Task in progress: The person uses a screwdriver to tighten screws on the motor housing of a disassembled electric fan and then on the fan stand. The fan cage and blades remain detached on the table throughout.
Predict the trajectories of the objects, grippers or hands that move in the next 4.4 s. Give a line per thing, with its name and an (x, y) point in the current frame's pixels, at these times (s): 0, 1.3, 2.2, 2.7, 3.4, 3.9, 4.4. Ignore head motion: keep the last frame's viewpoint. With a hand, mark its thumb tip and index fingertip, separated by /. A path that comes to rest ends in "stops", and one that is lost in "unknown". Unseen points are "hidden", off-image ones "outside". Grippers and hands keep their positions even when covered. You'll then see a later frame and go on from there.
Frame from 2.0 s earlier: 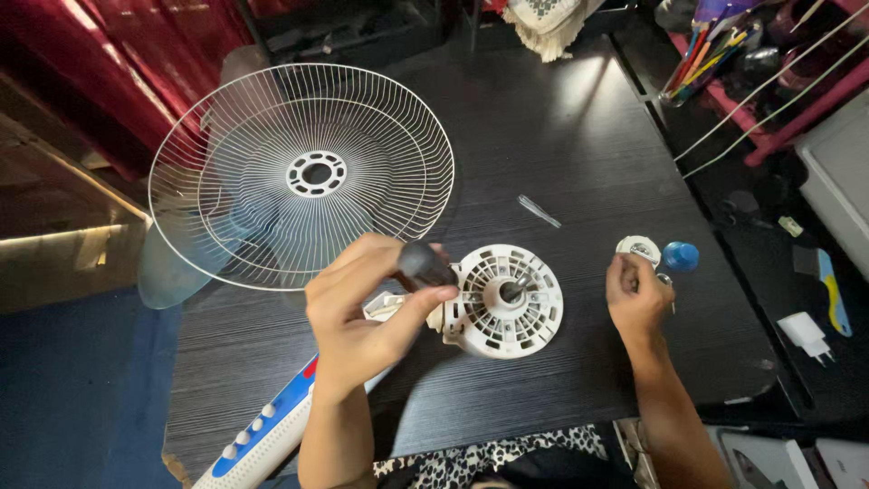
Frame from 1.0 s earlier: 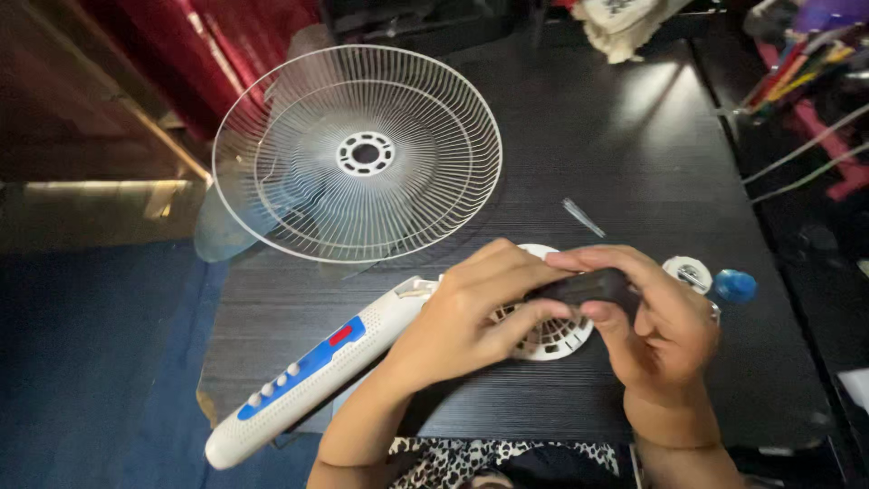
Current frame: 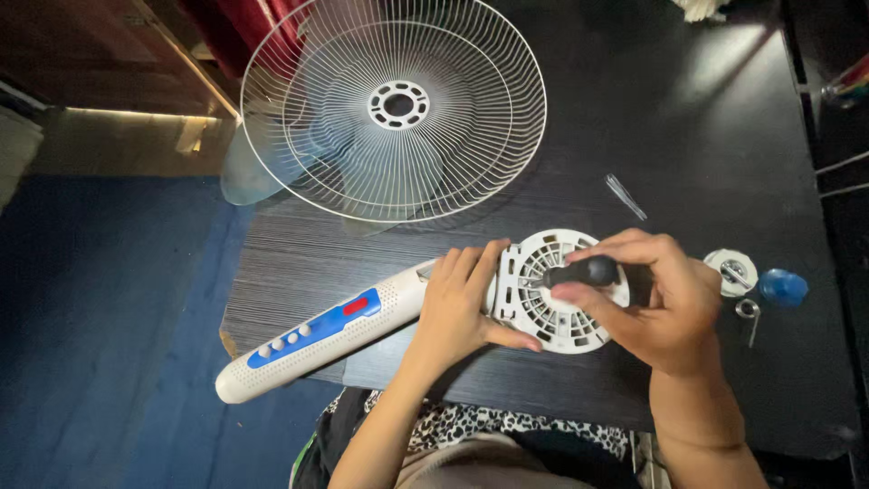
black-handled screwdriver: (581, 273) (564, 280) (566, 278) (562, 275) (571, 276) (582, 274) (653, 266)
left hand: (540, 353)/(501, 242) (568, 298)/(559, 268) (565, 302)/(561, 266) (561, 296)/(561, 261) (513, 266)/(504, 278) (500, 287)/(515, 307) (522, 275)/(498, 321)
right hand: (559, 289)/(597, 258) (554, 302)/(559, 280) (582, 284)/(571, 270) (575, 289)/(562, 262) (598, 282)/(574, 263) (606, 290)/(594, 260) (696, 265)/(693, 246)

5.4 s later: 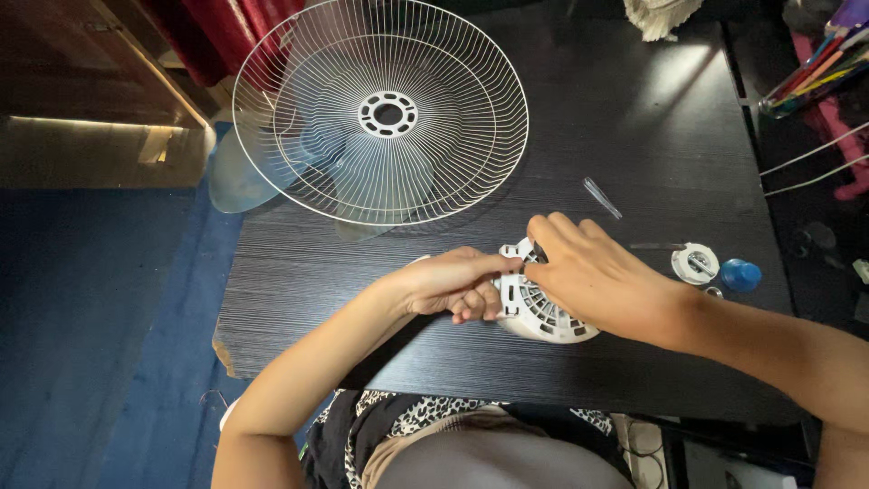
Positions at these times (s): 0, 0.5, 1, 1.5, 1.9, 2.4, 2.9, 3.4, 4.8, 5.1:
black-handled screwdriver: (597, 249) (591, 248) (592, 246) (619, 228) hidden hidden hidden hidden hidden hidden
white fan motor housing: (550, 293) (551, 295) (555, 295) (557, 292) (561, 287) (563, 282) (563, 282) (563, 282) (563, 282) (574, 286)
white fan stand with blue button panel: (428, 300) (428, 300) (428, 300) (428, 300) (428, 300) (427, 307) (423, 294) (444, 292) (433, 302) (417, 309)
left hand: (517, 256)/(500, 304) (523, 253)/(492, 294) (519, 245)/(495, 291) (519, 240)/(480, 283) (521, 241)/(485, 284) (410, 291)/(425, 284) (410, 298)/(411, 281) (406, 294)/(407, 287) (414, 346)/(396, 286) (399, 357)/(389, 286)
right hand: (550, 285)/(548, 279) (536, 283)/(538, 275) (537, 289)/(537, 275) (542, 281)/(550, 271) (565, 270)/(570, 255) (709, 264)/(715, 257) (798, 289)/(806, 292) outside (565, 353)/(607, 317) (559, 334)/(582, 308)

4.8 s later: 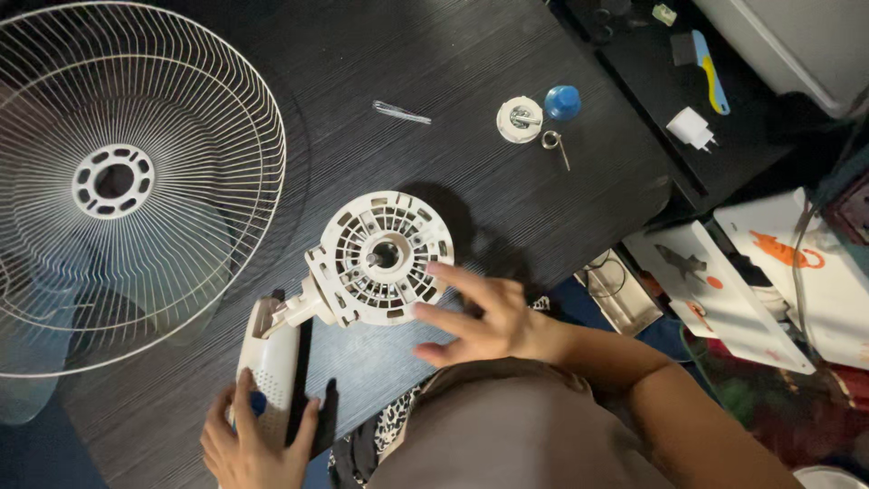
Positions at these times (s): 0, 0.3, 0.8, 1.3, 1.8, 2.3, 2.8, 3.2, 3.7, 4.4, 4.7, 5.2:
black-handled screwdriver: hidden hidden hidden hidden (496, 294) (585, 222) (535, 246) (492, 266) (435, 293) (421, 291) (419, 291) (488, 207)
white fan motor housing: (384, 258) (393, 263) (371, 203) (332, 142) stops
white fan stand with blue button panel: (263, 394) (260, 405) (269, 469) (296, 396) (347, 403) (372, 389) (376, 383) (374, 379) (375, 376) stops
small silver screw: hidden hidden hidden hidden hidden hidden hidden hidden (377, 292) (366, 294) (365, 295) (431, 223)
left hand: (311, 404)/(242, 375) (310, 419)/(240, 375) (306, 441)/(253, 372) (292, 347)/(286, 294) (333, 378)/(349, 314) (360, 385)/(346, 309) (360, 325)/(353, 283) (348, 324)/(356, 288) (356, 318)/(374, 292) stops
right hand: (415, 350)/(420, 299) (406, 325)/(400, 297) (381, 268)/(379, 231) (378, 203)/(380, 155) (485, 271)/(478, 230) (580, 183)/(582, 167) (526, 143)/(523, 132) (511, 141)/(510, 136) (387, 295)/(387, 292) (375, 299)/(365, 290) (376, 300)/(366, 290) (477, 171)/(491, 171)

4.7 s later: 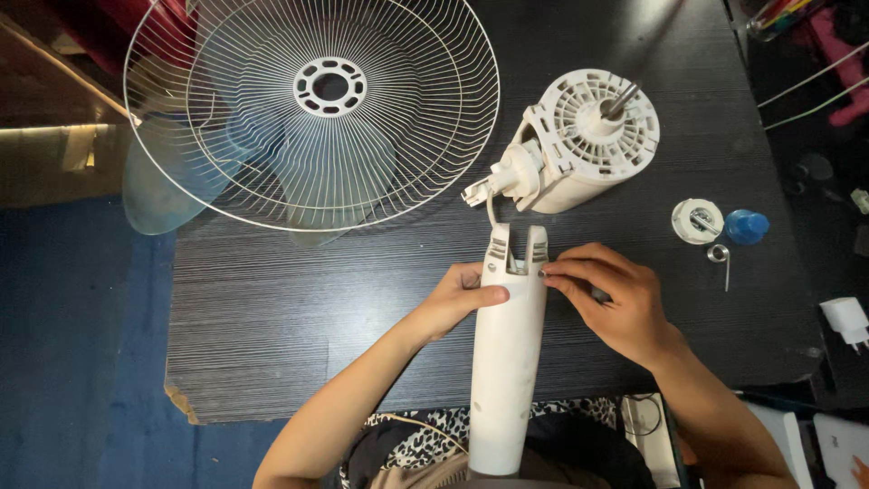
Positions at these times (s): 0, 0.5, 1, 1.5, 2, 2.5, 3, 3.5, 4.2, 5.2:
black-handled screwdriver: (600, 295) (672, 259) (725, 233) hidden hidden hidden hidden (629, 300) (600, 298) (587, 286)
white plastic ring nut: (697, 220) (697, 220) (708, 212) (727, 206) (743, 174) (708, 153) stops
small silver screw: (542, 273) (607, 247) (657, 227) stops
small silver screw: hidden hidden hidden hidden hidden (711, 183) (654, 219) (572, 270) (540, 268) (542, 272)
right hand: (548, 283)/(550, 269) (663, 226)/(674, 232) (693, 227)/(729, 196) (709, 218)/(740, 194) (721, 181)/(759, 162) (712, 156)/(728, 158) (708, 182)/(716, 176) (581, 276)/(579, 260) (550, 277)/(541, 261) (676, 296)/(638, 319)

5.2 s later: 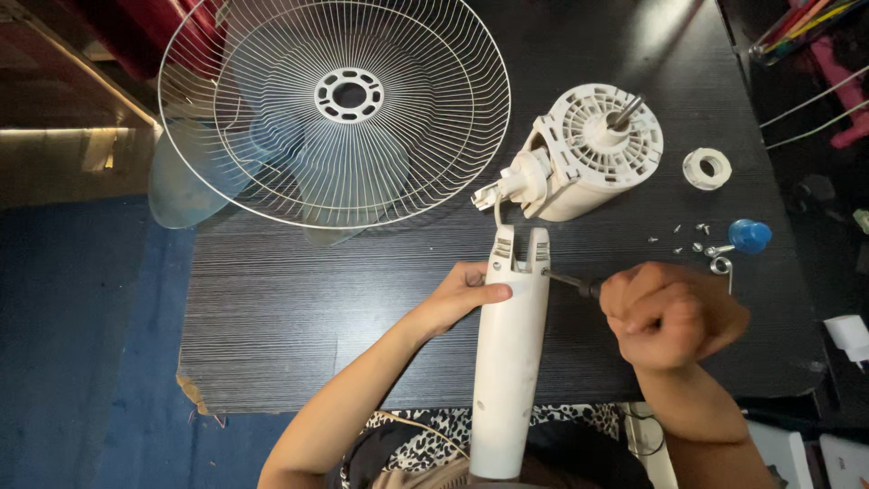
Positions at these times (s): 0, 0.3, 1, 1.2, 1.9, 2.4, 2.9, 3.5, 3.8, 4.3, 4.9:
black-handled screwdriver: (588, 287) (570, 300) (562, 296) (562, 287) (582, 296) (573, 284) (568, 301) (583, 273) (590, 273) (585, 277) (574, 279)
right hand: (673, 295)/(638, 320) (605, 366)/(603, 373) (592, 356)/(586, 355) (612, 319)/(589, 305) (603, 322)/(592, 299) (578, 315)/(593, 286) (557, 316)/(574, 289) (583, 287)/(593, 266) (577, 284)/(605, 267) (576, 284)/(587, 267) (577, 287)/(580, 272)

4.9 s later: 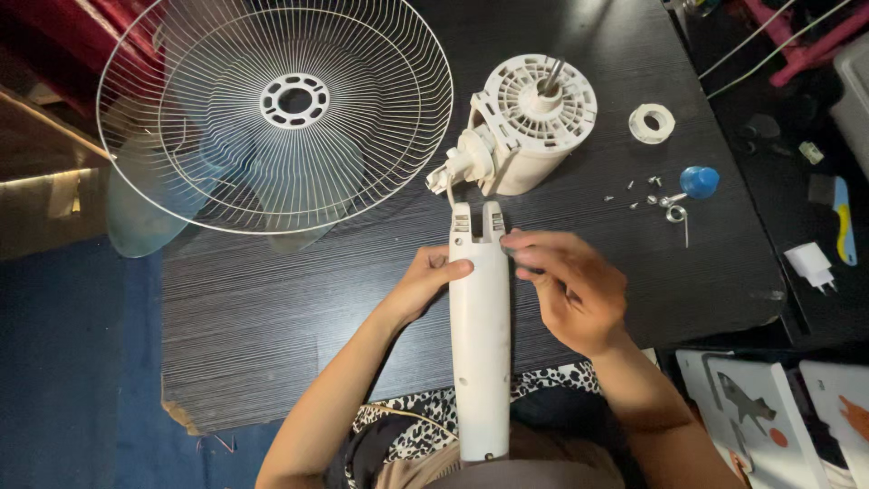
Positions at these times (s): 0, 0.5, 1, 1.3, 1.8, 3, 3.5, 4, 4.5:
black-handled screwdriver: (523, 255) (556, 262) (759, 206) (678, 195) (675, 188) (595, 243) (542, 258) (555, 265) (556, 266)
left hand: (469, 265)/(481, 259) (473, 269)/(485, 262) (480, 270)/(493, 258) (479, 271)/(493, 257) (482, 271)/(499, 251) (490, 291)/(503, 261) stops
right hand: (528, 263)/(525, 247) (539, 266)/(555, 248) (719, 183)/(760, 172) (661, 197)/(662, 184) (659, 188)/(658, 181) (546, 242)/(568, 238) (523, 262)/(549, 257) (532, 274)/(560, 277) (535, 274)/(561, 277)

